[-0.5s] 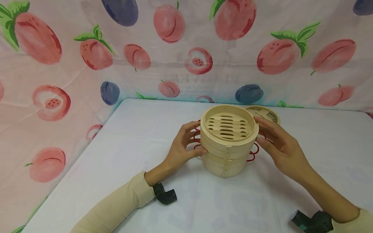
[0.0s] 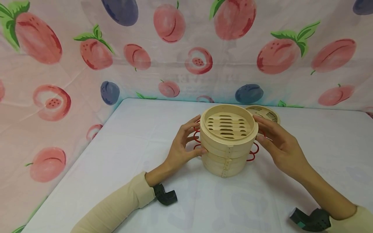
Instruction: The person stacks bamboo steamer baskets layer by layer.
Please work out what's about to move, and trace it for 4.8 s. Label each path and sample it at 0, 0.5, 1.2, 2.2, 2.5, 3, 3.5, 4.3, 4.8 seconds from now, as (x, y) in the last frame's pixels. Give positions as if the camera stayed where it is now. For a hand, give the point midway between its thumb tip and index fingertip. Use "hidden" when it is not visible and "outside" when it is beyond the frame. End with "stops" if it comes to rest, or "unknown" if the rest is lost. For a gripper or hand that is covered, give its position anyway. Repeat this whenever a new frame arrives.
woven bamboo steamer lid: (263, 115) (263, 115) (263, 115) (263, 115) (263, 115) (263, 115) (264, 120) (266, 123) (268, 117)
right hand: (256, 128) (256, 128) (256, 127) (278, 115) (275, 121) (272, 127) (269, 131) (272, 132) (278, 127)

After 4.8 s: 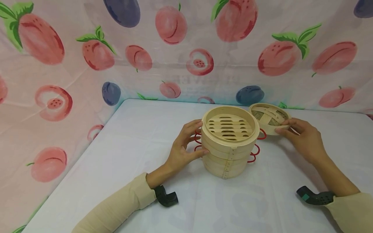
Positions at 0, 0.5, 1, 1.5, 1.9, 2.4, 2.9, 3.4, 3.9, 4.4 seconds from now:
woven bamboo steamer lid: (269, 119) (270, 111) (269, 104) (266, 100) (264, 99) (255, 102) (246, 105) (238, 111) (233, 117) (231, 119)
right hand: (279, 128) (283, 121) (284, 114) (283, 109) (282, 108) (273, 110) (266, 114) (259, 121) (257, 127) (255, 129)

